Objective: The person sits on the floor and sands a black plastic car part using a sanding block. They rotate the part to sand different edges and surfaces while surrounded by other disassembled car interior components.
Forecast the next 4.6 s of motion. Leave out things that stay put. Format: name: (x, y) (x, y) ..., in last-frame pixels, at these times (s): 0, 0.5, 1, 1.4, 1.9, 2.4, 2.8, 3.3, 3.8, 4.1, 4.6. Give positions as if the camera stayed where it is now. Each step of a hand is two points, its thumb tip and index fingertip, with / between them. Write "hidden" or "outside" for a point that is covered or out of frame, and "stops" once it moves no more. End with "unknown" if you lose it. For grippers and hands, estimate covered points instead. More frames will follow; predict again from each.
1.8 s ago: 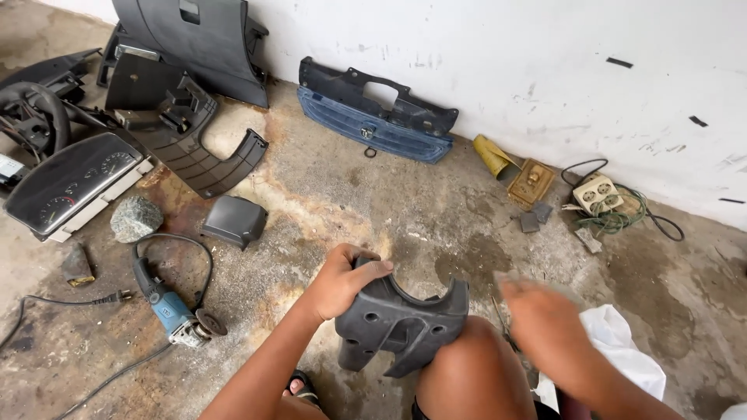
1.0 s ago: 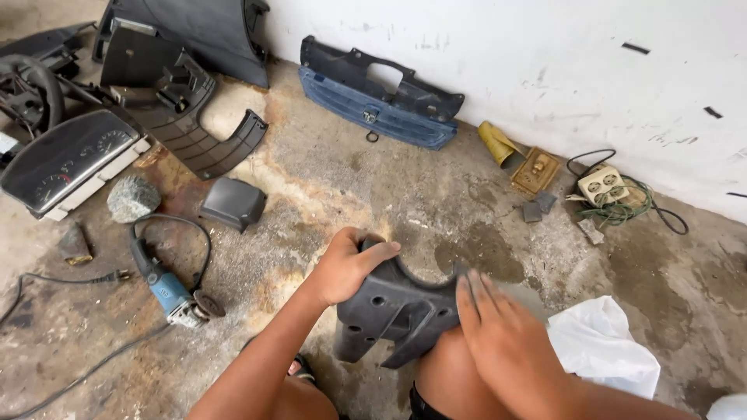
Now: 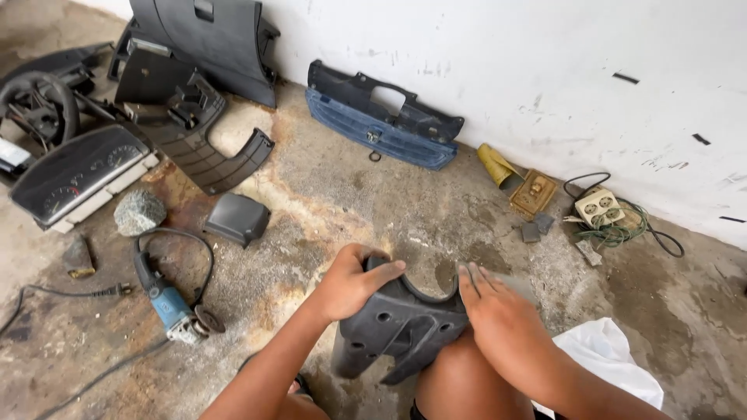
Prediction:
black plastic steering column cover: (399, 324) (399, 324) (401, 322) (400, 322) (404, 321) (401, 321) (409, 302) (432, 286) (473, 314) (474, 315) (396, 376)
gray sanding block: (508, 288) (510, 291) (515, 304) (512, 300) (511, 297) (513, 303) (508, 336) (521, 308) (585, 318) (549, 330) (467, 349)
left hand: (405, 261)/(367, 285) (405, 260)/(368, 284) (403, 255)/(362, 278) (408, 256)/(365, 279) (408, 260)/(360, 284) (407, 255)/(360, 275) (393, 241)/(353, 274) (399, 256)/(367, 293) (453, 336)/(445, 334) (455, 337)/(449, 345) (366, 356)/(326, 387)
right hand: (483, 304)/(463, 268) (486, 305)/(463, 268) (477, 313)/(465, 274) (478, 307)/(463, 271) (477, 305)/(463, 270) (479, 315)/(463, 276) (507, 410)/(479, 355) (536, 287)/(522, 272) (607, 306)/(607, 304) (536, 335)/(527, 315) (464, 371)/(439, 335)

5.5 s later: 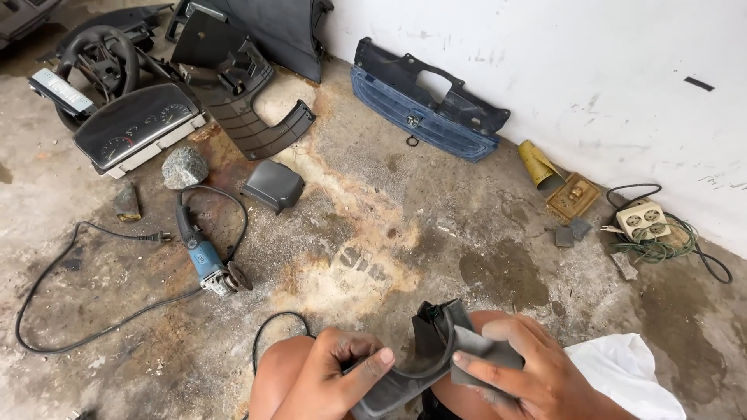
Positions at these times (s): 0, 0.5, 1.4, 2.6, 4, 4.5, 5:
black plastic steering column cover: (418, 367) (421, 364) (422, 360) (405, 340) (411, 334) (419, 329) (403, 312)
gray sanding block: (484, 359) (496, 338) (493, 337) (477, 297) (461, 337) (474, 325) (448, 319)
left hand: (395, 350)/(348, 375) (397, 342)/(353, 370) (394, 342)/(355, 374) (364, 319)/(364, 356) (377, 326)/(364, 368) (389, 327)/(375, 362) (381, 327)/(403, 320)
right hand: (474, 383)/(457, 358) (487, 358)/(468, 337) (486, 359)/(466, 333) (456, 319)/(452, 288) (447, 363)/(435, 336) (457, 348)/(447, 322) (439, 335)/(427, 308)

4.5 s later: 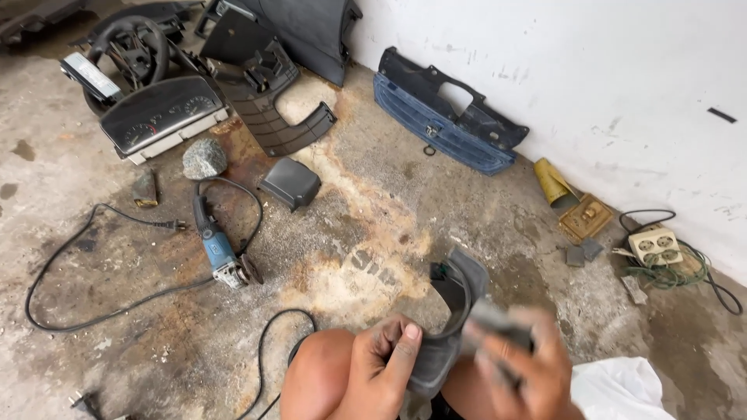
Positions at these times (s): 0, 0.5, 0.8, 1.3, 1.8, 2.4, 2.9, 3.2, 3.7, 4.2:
black plastic steering column cover: (446, 333) (432, 315) (421, 306) (421, 302) (422, 293) (361, 141) (382, 123) (388, 122) (365, 125) (365, 122)
gray sanding block: (502, 333) (478, 325) (472, 341) (450, 352) (460, 334) (465, 195) (465, 185) (476, 183) (448, 189) (447, 190)
left hand: (416, 328)/(400, 362) (411, 326)/(430, 322) (415, 337)/(422, 324) (408, 356)/(416, 320) (458, 394)/(425, 321) (441, 216)/(413, 183) (442, 189)/(425, 161) (437, 187)/(428, 157) (427, 188)/(435, 152) (426, 186)/(436, 149)
right hand: (484, 355)/(474, 328) (468, 340)/(457, 313) (451, 363)/(439, 331) (434, 387)/(417, 354) (447, 368)/(427, 331) (457, 202)/(447, 171) (448, 203)/(462, 162) (469, 186)/(459, 170) (457, 185)/(445, 147) (451, 204)/(439, 160)

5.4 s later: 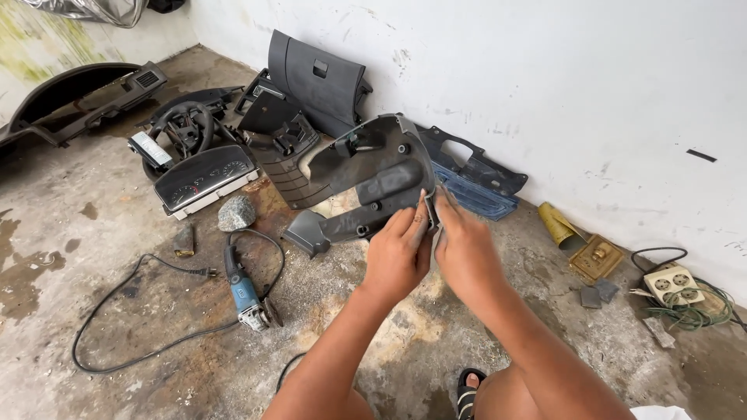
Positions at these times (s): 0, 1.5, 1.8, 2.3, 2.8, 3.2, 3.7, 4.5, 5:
black plastic steering column cover: (376, 177) (418, 176) (430, 194) (426, 198) (410, 192) (387, 182) (380, 185) (397, 193) (410, 198)
gray sanding block: (440, 224) (469, 218) (468, 242) (465, 240) (453, 248) (445, 242) (448, 243) (480, 225) (444, 265)
left hand: (430, 226)/(429, 197) (442, 241)/(435, 203) (465, 269)/(429, 215) (444, 277)/(421, 230) (446, 272)/(423, 228) (432, 244)/(429, 212) (441, 249)/(428, 210) (442, 252)/(416, 222) (436, 275)/(420, 233)
right hand: (449, 229)/(435, 192) (463, 220)/(448, 200) (466, 234)/(456, 206) (463, 241)/(464, 219) (440, 273)/(433, 245) (426, 263)/(422, 241) (433, 262)/(419, 242) (468, 241)/(459, 218) (428, 287)/(413, 263)

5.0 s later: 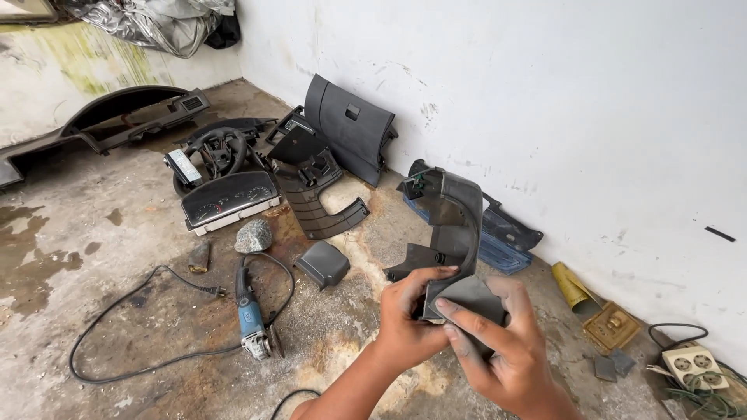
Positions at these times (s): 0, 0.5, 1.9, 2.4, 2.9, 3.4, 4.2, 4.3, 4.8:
black plastic steering column cover: (444, 239) (445, 252) (408, 379) (389, 372) (378, 373) (376, 370) (371, 367) (375, 372) (392, 382)
gray sanding block: (473, 307) (486, 302) (453, 343) (434, 362) (422, 385) (420, 356) (407, 385) (416, 350) (424, 347)
left hand: (463, 317)/(450, 274) (464, 329)/(451, 285) outside/(413, 397) outside/(404, 391) outside/(396, 387) (420, 413)/(396, 381) (386, 402)/(394, 386) (419, 410)/(392, 385) outside/(396, 395)
right hand: (455, 328)/(443, 301) (473, 320)/(457, 300) (450, 367)/(433, 358) (429, 403)/(416, 386) outside/(404, 405) (418, 386)/(406, 376) outside/(391, 407) (404, 374)/(399, 367) (428, 374)/(415, 371)

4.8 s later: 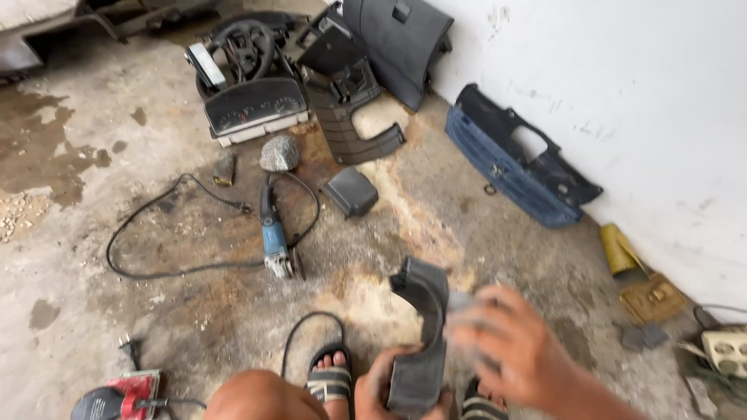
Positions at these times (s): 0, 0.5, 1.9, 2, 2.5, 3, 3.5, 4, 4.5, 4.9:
black plastic steering column cover: (420, 338) (435, 357) (465, 403) (463, 402) (444, 388) (431, 346) (421, 354) (446, 367) (434, 339) (417, 335)
gray sanding block: (467, 315) (484, 328) (542, 344) (533, 356) (520, 369) (467, 347) (468, 332) (515, 309) (457, 344) (445, 329)
left hand: (448, 389)/(423, 353) (450, 396)/(432, 354) outside/(425, 371) outside/(427, 369) (444, 417)/(427, 352) (417, 373)/(399, 329) (418, 396)/(405, 340) outside/(431, 359) (454, 402)/(426, 370) (460, 385)/(425, 386)
right hand: (466, 346)/(452, 339) (473, 358)/(462, 360) (536, 379)/(522, 360) (522, 393)/(515, 389) (499, 396)/(490, 392) (442, 384)/(432, 353) (459, 381)/(446, 327) (506, 314)/(499, 277) (447, 386)/(439, 344) (446, 355)/(436, 311)

